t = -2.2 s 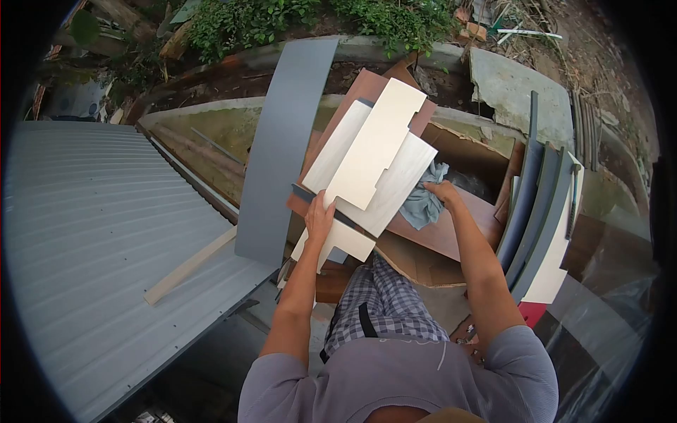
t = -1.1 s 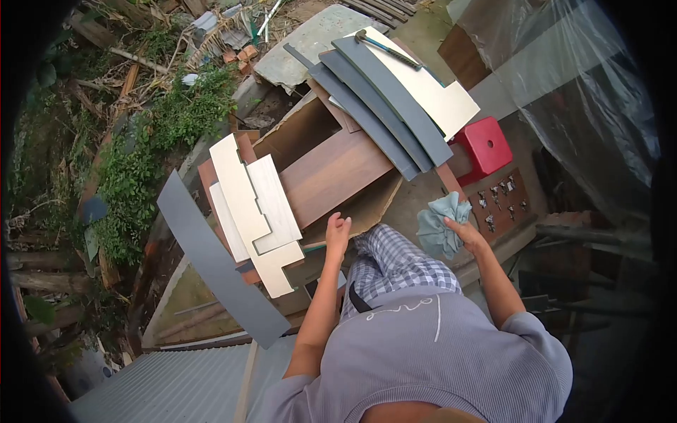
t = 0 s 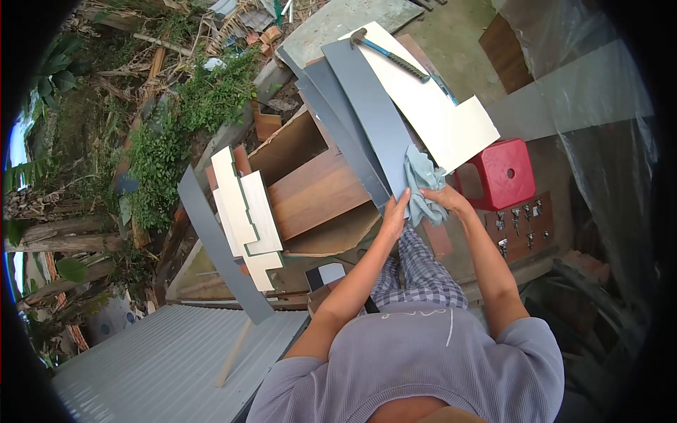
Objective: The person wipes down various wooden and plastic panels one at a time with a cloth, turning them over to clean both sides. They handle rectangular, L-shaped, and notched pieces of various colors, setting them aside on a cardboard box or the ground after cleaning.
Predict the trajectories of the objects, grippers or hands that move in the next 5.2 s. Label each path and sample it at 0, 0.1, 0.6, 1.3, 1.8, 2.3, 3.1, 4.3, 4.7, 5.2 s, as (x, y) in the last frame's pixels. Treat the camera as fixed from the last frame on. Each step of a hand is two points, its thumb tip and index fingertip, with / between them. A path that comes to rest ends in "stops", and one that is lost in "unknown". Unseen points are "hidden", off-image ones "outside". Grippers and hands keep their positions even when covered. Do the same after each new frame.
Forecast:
light blue cloth: (424, 185) (417, 190) (370, 258) (377, 204) (377, 216) (308, 328) (285, 308) (375, 204) (304, 285) (386, 278)
gray rectangular panel: (376, 118) (374, 121) (350, 184) (353, 266) (351, 280) (344, 284) (292, 307) (280, 316) (232, 301) (218, 248)
left hand: (409, 190)/(410, 190) (401, 192)/(400, 187) (342, 261)/(345, 250) (308, 333)/(313, 321) (305, 336)/(312, 326) (298, 331)/(304, 318) (270, 348)/(260, 335) (237, 384)/(240, 371) (235, 346)/(240, 334) (231, 290)/(235, 278)
right hand: (421, 193)/(419, 183) (414, 197)/(413, 185) (368, 270)/(369, 250) (365, 207)/(357, 187) (377, 224)/(375, 207) (330, 326)/(309, 334) (297, 316)/(283, 302) (368, 203)/(368, 196) (310, 283)/(311, 267) (394, 278)/(395, 260)

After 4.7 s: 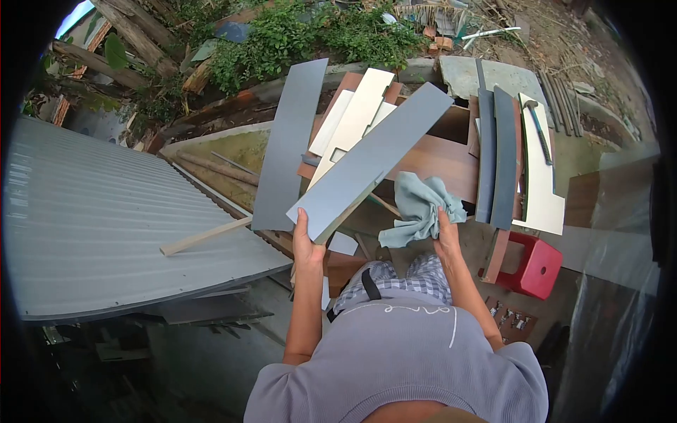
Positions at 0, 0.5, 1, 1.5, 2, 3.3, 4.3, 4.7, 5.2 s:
light blue cloth: (422, 208) (490, 249) (483, 255) (505, 252) (533, 246) (499, 155) (410, 201) (357, 177) (341, 53)
gray rectangular panel: (370, 159) (346, 123) (358, 126) stops
dark gray rectangular panel: (506, 157) (506, 157) (506, 157) (506, 157) (511, 156) (450, 184) (338, 109) (334, 121) (343, 162)
left hand: (300, 209)/(311, 203) (306, 166)/(316, 162) (328, 179)/(334, 187) (385, 177)/(381, 191) (506, 218)/(493, 216) (401, 255)/(402, 235) (342, 127)/(363, 111) (309, 147)/(353, 125) (312, 161)/(355, 145)
right hand: (440, 208)/(439, 199) (507, 247)/(506, 239) (497, 254)/(500, 247) (520, 251)/(521, 246) (532, 252)/(541, 245) (509, 137)/(496, 136) (402, 240)/(409, 208) (346, 225)/(369, 205) (328, 61)/(342, 57)

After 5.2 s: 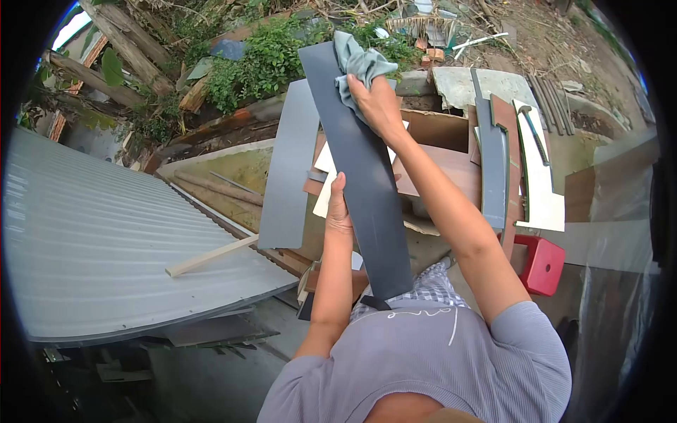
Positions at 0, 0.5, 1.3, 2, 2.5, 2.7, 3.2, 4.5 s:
light blue cloth: (361, 69) (388, 221) (442, 152) (412, 126) (448, 191) (478, 235) (507, 249) (482, 124)
dark gray rectangular panel: (365, 174) (288, 179) (409, 155) (384, 142) stops
gray panel with blue print: (493, 164) (493, 164) (493, 164) (493, 164) (493, 164) (493, 164) (489, 163) (424, 179)
left hand: (342, 173)/(378, 157) (266, 177)/(276, 167) (403, 168)/(407, 167) (380, 150)/(387, 148) (427, 171)/(434, 177) (464, 199)/(463, 208) (488, 202)/(480, 202) (400, 234)/(399, 224)
right hand: (351, 76)/(360, 72) (389, 234)/(391, 225) (436, 132)/(433, 135) (399, 116)/(408, 123) (459, 185)/(455, 189) (491, 229)/(485, 231) (516, 250)/(511, 250) (466, 112)/(466, 122)

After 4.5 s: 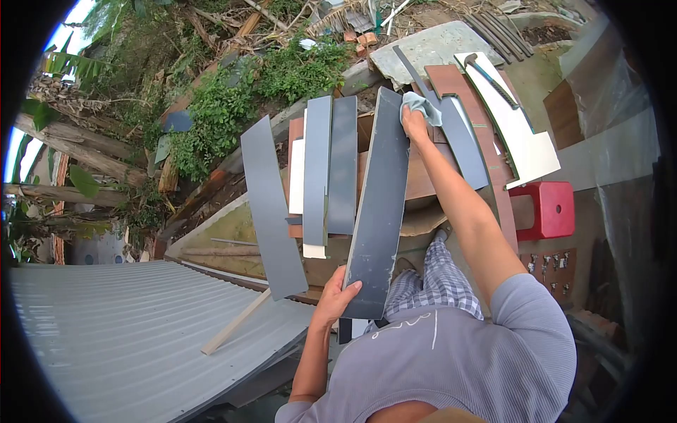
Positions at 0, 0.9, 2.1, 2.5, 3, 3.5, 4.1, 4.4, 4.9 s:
light blue cloth: (422, 108) (395, 180) (273, 124) (377, 224) (462, 242) (502, 227) (505, 224) (509, 232) (501, 182)
gray panel with blue print: (380, 201) (293, 125) (309, 196) (285, 229) (318, 190) (340, 170) stops
gray L-shaped panel: (459, 137) (459, 137) (459, 137) (459, 137) (459, 137) (459, 137) (456, 127) (450, 123) (434, 113)
left hand: (360, 282)/(359, 268) (340, 145)/(297, 139) (281, 204)/(290, 189) (244, 236)/(252, 222) (308, 215)/(315, 207) (334, 189)/(343, 178) (468, 169)/(462, 177) (462, 173)/(459, 177) (434, 158)/(433, 160)
right hand: (399, 105)/(405, 114) (368, 211)/(372, 197) (237, 144)/(260, 151) (372, 242)/(372, 229) (461, 243)/(461, 235) (506, 228)/(506, 220) (511, 219)/(509, 217) (513, 233)/(512, 231) (502, 170)/(499, 176)

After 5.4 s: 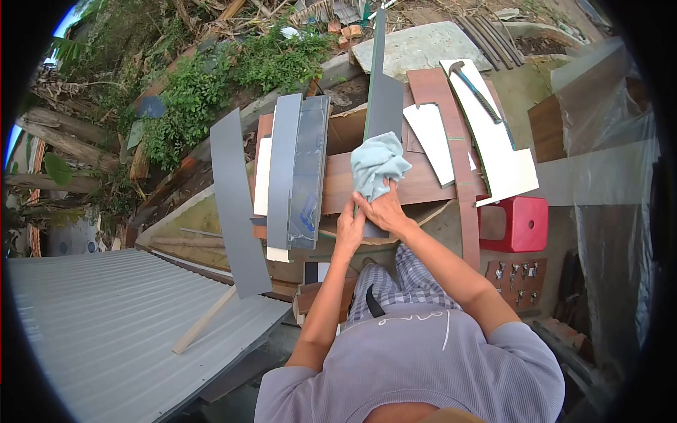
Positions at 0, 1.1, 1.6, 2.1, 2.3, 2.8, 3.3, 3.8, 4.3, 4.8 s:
light blue cloth: (379, 165) (433, 160) (366, 211) (305, 260) (268, 250) (365, 235) (444, 200) (474, 241) (458, 261) (502, 260)
gray L-shaped panel: (384, 116) (358, 209) (307, 185) (234, 269) (233, 283) (250, 255) (293, 202) (306, 169) stops
left hand: (362, 205)/(359, 197) (319, 289)/(325, 277) (249, 197)/(224, 165) (158, 275)/(168, 250) (160, 299)/(168, 275) (169, 278)/(179, 268) (258, 259)/(265, 252) (293, 228)/(300, 219) (344, 209)/(361, 213) (429, 253)/(432, 257)
right hand: (354, 197)/(360, 176) (441, 146)/(419, 141) (333, 238)/(338, 216) (296, 313)/(294, 272) (267, 287)/(269, 250) (369, 210)/(365, 211) (463, 192)/(457, 184) (494, 232)/(486, 226) (480, 253)/(471, 247) (495, 252)/(497, 254)

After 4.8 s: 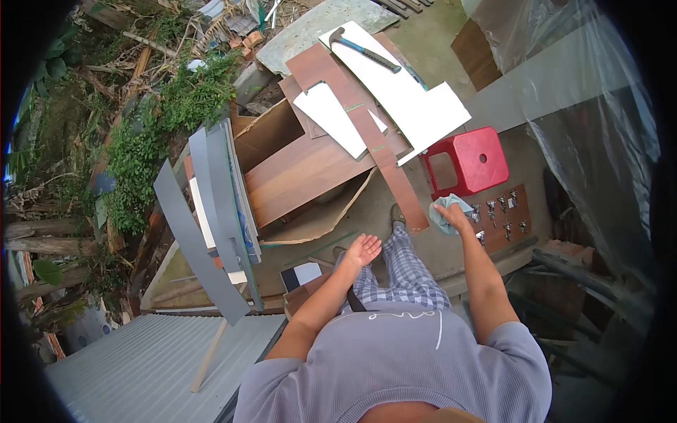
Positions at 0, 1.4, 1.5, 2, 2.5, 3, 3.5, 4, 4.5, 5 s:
light blue cloth: (449, 213) (319, 230) (308, 227) (288, 207) (283, 181) (332, 221) (282, 303) (246, 289) (286, 293) (210, 361)
brown notched wood panel: (370, 132) (289, 176) (284, 182) (270, 270) (290, 302) (259, 321) (257, 306) (226, 345) (200, 377) (204, 344)
left hand: (364, 232)/(371, 235) (286, 207)/(295, 202) (279, 221)/(290, 213) (258, 316)/(271, 303) (277, 369)/(282, 359) (267, 369)/(273, 358) (252, 384)/(228, 353) outside/(192, 395) (196, 407)/(195, 390) (196, 405)/(197, 385)
right hand: (435, 207)/(443, 208) (309, 293)/(304, 270) (299, 289)/(297, 271) (282, 229)/(282, 209) (269, 196)/(278, 190) (325, 204)/(326, 212) (268, 281)/(271, 280) (241, 271)/(239, 271) (270, 287)/(276, 286) (223, 368)/(207, 357)

